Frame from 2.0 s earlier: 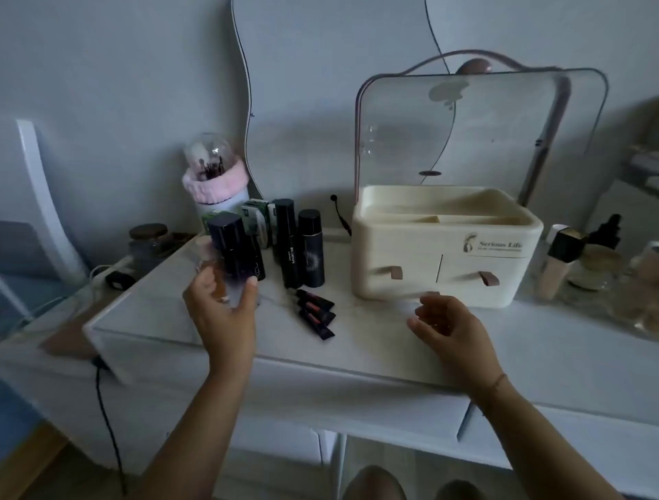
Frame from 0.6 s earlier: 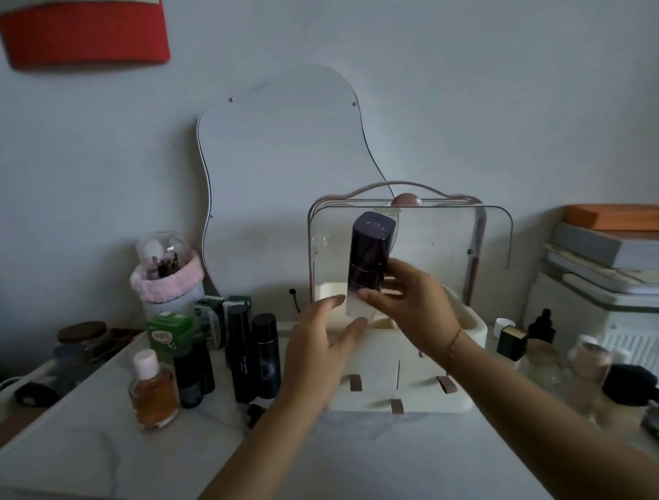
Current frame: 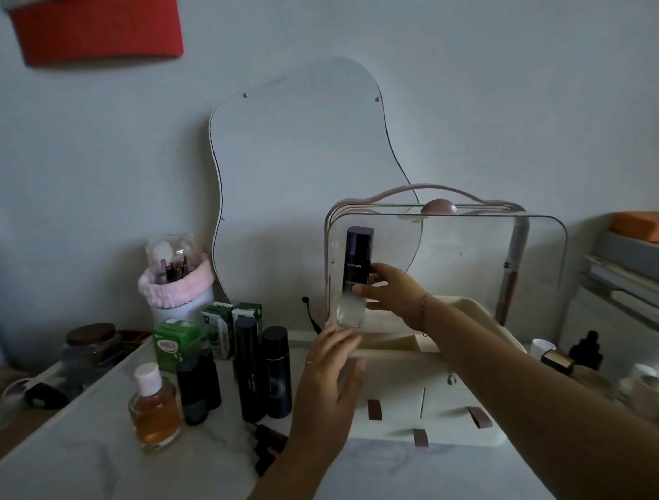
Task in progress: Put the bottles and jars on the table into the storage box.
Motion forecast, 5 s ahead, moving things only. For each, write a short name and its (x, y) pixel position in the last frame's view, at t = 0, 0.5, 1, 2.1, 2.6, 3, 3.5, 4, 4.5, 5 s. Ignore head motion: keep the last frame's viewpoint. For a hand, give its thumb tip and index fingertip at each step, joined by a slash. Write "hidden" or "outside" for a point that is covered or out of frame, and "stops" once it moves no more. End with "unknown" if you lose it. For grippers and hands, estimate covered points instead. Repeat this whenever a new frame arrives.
slim tall black bottle: (250, 369) (250, 369) (248, 356) (395, 280) (375, 273) stops
dark navy round bottle: (277, 372) (277, 372) (277, 372) (277, 372) (277, 372) (276, 366) (308, 346) (421, 275) (397, 282) (400, 284)
left hand: (364, 355)/(364, 327) (343, 354)/(340, 327) (260, 354)/(235, 338) (362, 343)/(364, 333) (360, 345)/(365, 334) (290, 358)/(259, 344) (323, 347)/(298, 328) (401, 337)/(398, 322) (398, 352)/(392, 342) (398, 353)/(391, 346)
right hand: (354, 289)/(356, 273) (358, 294)/(367, 282) (401, 335)/(410, 321) (387, 309)/(391, 287) (368, 299)/(381, 283) (383, 305)/(398, 285) (371, 368)/(373, 322) (406, 295)/(415, 280) (387, 302)/(401, 291) (589, 418)/(607, 404)

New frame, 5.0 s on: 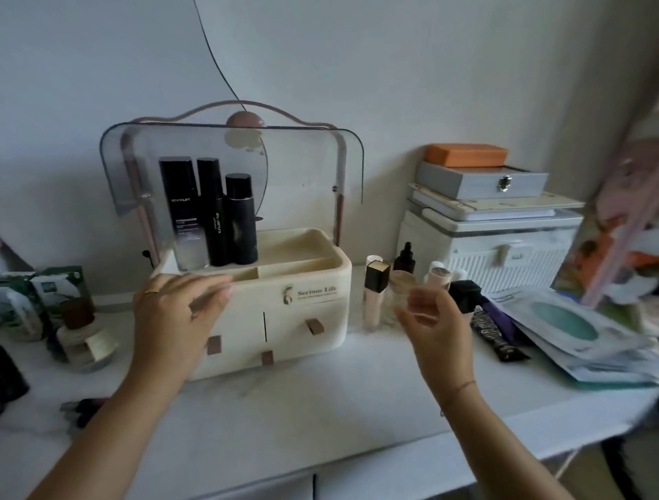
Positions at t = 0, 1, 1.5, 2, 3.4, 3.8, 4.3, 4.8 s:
slim foundation bottle with black and gold cap: (375, 295) (377, 248) (283, 222) (267, 219) stops
beige round foundation bottle: (438, 279) (438, 279) (438, 279) (438, 279) (438, 279) (403, 333) (371, 269) (290, 222)
right hand: (393, 306)/(405, 293) (355, 255)/(379, 259) (275, 222)/(284, 223) (277, 240)/(278, 243) (416, 280)/(435, 273) (385, 309)/(406, 297) (343, 290)/(357, 279) (278, 229)/(291, 232)

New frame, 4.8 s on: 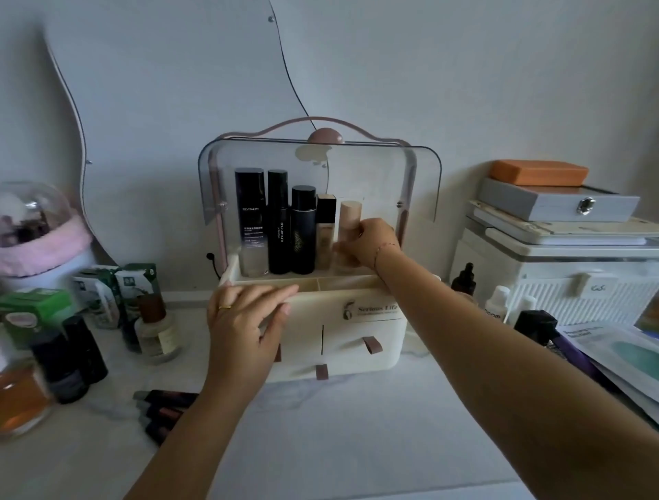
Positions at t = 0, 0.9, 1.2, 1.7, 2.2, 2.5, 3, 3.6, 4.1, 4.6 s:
square foundation bottle with black cap: (534, 329) (534, 329) (527, 345) (508, 319) (366, 237) (361, 242) (366, 242) (381, 234) stops
left hand: (287, 298)/(295, 284) (285, 302)/(291, 284) (284, 301)/(289, 286) (290, 302)/(292, 287) (289, 301)/(295, 287) (304, 285)/(308, 281) (358, 259)/(342, 271) (362, 249)/(344, 258) (347, 265)/(337, 278) (334, 304)/(320, 284)
right hand: (335, 241)/(347, 245) (386, 255)/(388, 238) (518, 354)/(551, 347) (469, 323)/(489, 307) (356, 239)/(369, 244) (357, 251)/(369, 243) (384, 248)/(395, 249) (365, 243)/(392, 261) (381, 254)/(386, 254) (346, 257)/(343, 261)

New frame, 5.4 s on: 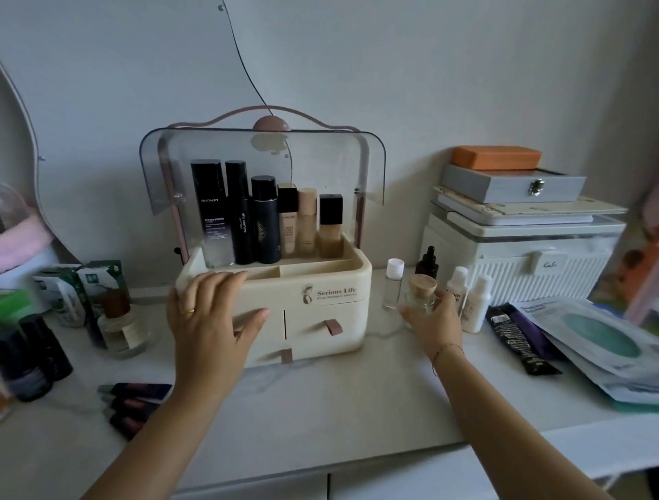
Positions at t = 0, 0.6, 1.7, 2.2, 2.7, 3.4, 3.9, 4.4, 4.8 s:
round glass bottle with light wooden cap: (418, 299) (307, 219) (288, 238) stops
small white bottle: (477, 304) (477, 304) (477, 304) (482, 285) (330, 225) (323, 231) stops
small white bottle: (455, 290) (455, 290) (455, 290) (455, 290) (455, 290) (455, 290) (450, 294) (358, 230) (341, 232)
left hand: (266, 307)/(241, 277) (255, 299)/(244, 276) stops
right hand: (400, 304)/(427, 292) (283, 234)/(298, 209) (464, 281)/(496, 269) (468, 281)/(483, 275) (321, 225)/(335, 223) (360, 247)/(371, 235) (441, 283)/(453, 287) (348, 226)/(368, 216) (324, 226)/(348, 216)

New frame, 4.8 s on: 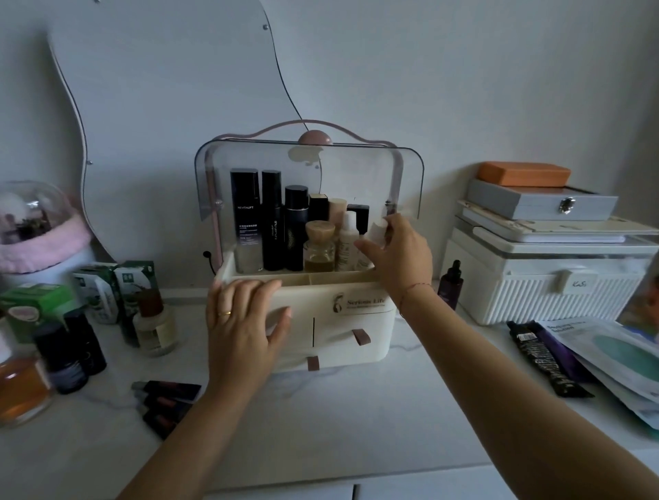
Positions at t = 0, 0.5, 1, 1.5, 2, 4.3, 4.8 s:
perfume bottle with brown cap: (154, 323) (154, 323) (154, 323) (160, 322) (173, 285) (292, 247) (292, 247)
amber perfume bottle with pink cap: (16, 381) (16, 381) (16, 381) (16, 381) (16, 381) outside (82, 343)
left hand: (286, 305)/(273, 283) (287, 304)/(274, 283) (191, 320)/(165, 297) (183, 321)/(156, 312) (207, 293)/(170, 261) (50, 361)/(32, 367) (145, 351)/(70, 320)
right hand: (355, 236)/(378, 228) (374, 242)/(380, 232) (351, 286)/(346, 284) (350, 286)/(347, 284) (349, 289)/(348, 284) (342, 294)/(346, 278) (341, 293)/(347, 279)

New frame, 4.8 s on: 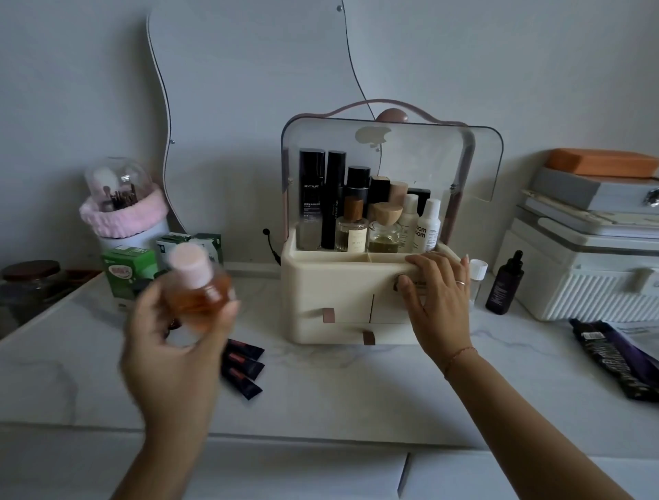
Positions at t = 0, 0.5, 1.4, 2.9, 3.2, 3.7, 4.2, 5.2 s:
amber perfume bottle with pink cap: (198, 289) (329, 191) (320, 214) (323, 222) stops
dark dropper bottle: (505, 283) (505, 283) (505, 283) (506, 284) (527, 236) (439, 228) (443, 223) (443, 223)
small clear bottle with white cap: (475, 283) (475, 283) (475, 283) (475, 283) (475, 283) (475, 283) (475, 283) (457, 239)
left hand: (235, 305)/(178, 272) (349, 201)/(321, 181) (333, 213)/(309, 198) (383, 275)/(374, 260) (383, 274)/(373, 259) (375, 278)/(372, 258) (378, 276)/(372, 259) (451, 275)/(427, 228)
right hand: (404, 272)/(407, 260) (402, 276)/(407, 258) (402, 275)/(407, 258) (496, 294)/(512, 289) (498, 256)/(514, 233) (425, 250)/(428, 231) (449, 251)/(445, 240) (437, 249)/(444, 233)

